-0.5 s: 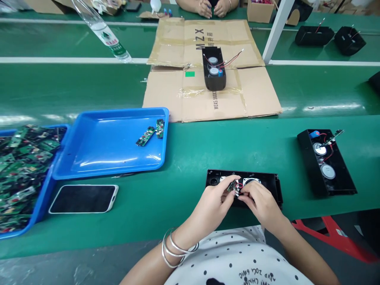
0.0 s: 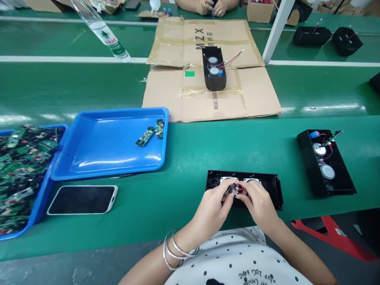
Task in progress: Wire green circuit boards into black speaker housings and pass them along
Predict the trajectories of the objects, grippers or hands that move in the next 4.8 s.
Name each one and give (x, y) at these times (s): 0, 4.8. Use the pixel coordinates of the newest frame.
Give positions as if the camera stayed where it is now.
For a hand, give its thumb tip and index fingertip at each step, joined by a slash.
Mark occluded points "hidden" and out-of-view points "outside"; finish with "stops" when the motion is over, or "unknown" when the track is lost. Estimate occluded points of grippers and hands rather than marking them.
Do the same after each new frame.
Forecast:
green circuit board: (232, 189) (329, 143)

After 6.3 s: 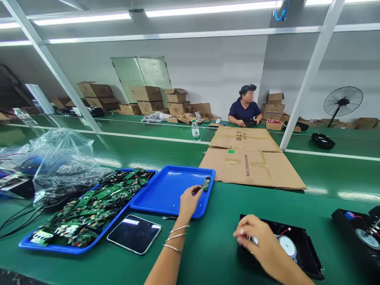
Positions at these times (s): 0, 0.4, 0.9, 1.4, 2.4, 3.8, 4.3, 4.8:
green circuit board: (198, 188) (238, 204) (231, 206) (234, 207) (239, 218) (235, 204) (239, 214) (240, 214)
left hand: (202, 190)/(201, 187) (234, 210)/(232, 217) (236, 219)/(237, 206) (237, 219)/(240, 208) (237, 226)/(243, 228) (234, 212)/(228, 212) (237, 222)/(238, 216) (239, 226)/(242, 219)
right hand: (237, 237)/(235, 238) (250, 207)/(250, 204) (244, 219)/(242, 220) (246, 219)/(246, 225) (251, 218)/(243, 215) (247, 215)/(245, 219) (245, 219)/(243, 223) (246, 221)/(244, 224)

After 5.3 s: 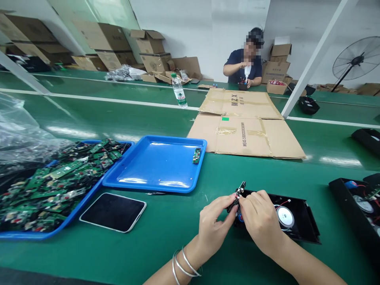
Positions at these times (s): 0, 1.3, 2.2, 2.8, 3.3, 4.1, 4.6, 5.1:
green circuit board: (237, 196) (243, 198) (262, 227) (262, 206) (265, 207) (263, 212) stops
left hand: (235, 207)/(238, 199) (235, 207)/(239, 195) (272, 231)/(259, 216) (269, 211)/(261, 197) (268, 213)/(265, 197) (268, 215)/(272, 207) (268, 217)/(265, 205) (268, 217)/(261, 200)
right hand: (243, 202)/(240, 206) (241, 192)/(241, 198) (273, 215)/(270, 216) (283, 206)/(276, 204) (275, 215)/(273, 220) (273, 213)/(272, 213) (282, 208)/(271, 201) (278, 210)/(273, 211)

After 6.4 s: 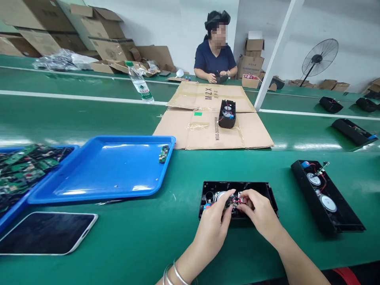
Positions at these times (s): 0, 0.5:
left hand: (230, 206)/(234, 191) (230, 207)/(238, 198)

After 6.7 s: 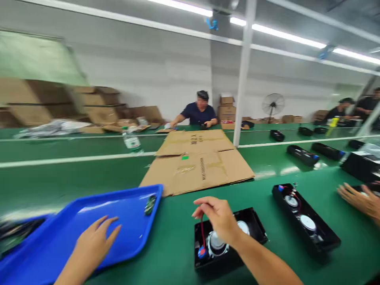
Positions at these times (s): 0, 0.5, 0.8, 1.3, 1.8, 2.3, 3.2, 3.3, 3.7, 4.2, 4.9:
green circuit board: (150, 204) (149, 208) (151, 201) (191, 210) (189, 214) (191, 215) outside (215, 266) (217, 237) (219, 237) (220, 238)
left hand: (117, 229)/(117, 225) (145, 214)/(143, 212) (155, 205)/(153, 208) (190, 218)/(188, 212) (191, 228)/(190, 214) (191, 229)/(193, 220) (210, 281)/(209, 269) (221, 267)/(219, 258) (219, 240)/(217, 235) (222, 240)/(221, 233) (222, 241)/(225, 232)
right hand: (198, 208)/(191, 208) (191, 220)/(190, 220) (195, 219)/(195, 222) (199, 212)/(199, 217) (198, 215)/(199, 222) (199, 214)/(198, 221) (236, 220)/(237, 226) (234, 227)/(231, 225) (239, 231)/(237, 238) (229, 237)/(228, 244) (227, 236)/(228, 238)

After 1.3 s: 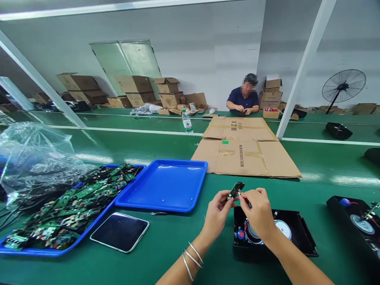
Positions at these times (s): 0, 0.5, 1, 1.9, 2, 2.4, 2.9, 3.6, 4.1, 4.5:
green circuit board: (235, 191) (234, 194) (236, 196) (250, 268) (260, 255) (259, 227) (262, 228) (262, 229) (262, 227) (260, 224)
left hand: (233, 198)/(231, 192) (233, 206)/(233, 194) (234, 208)/(236, 200) (254, 266)/(250, 252) (266, 259)/(260, 247) (261, 230)/(256, 223) (263, 231)/(262, 223) (263, 231)/(266, 224) (262, 228)/(266, 223) (263, 227)/(262, 220)
right hand: (242, 195)/(241, 200) (241, 198)/(241, 205) (243, 198)/(241, 203) (280, 218)/(279, 224) (277, 223)/(273, 220) (282, 230)/(279, 235) (270, 231)/(267, 236) (267, 229)/(268, 231) (268, 229)/(265, 222) (279, 217)/(280, 213)

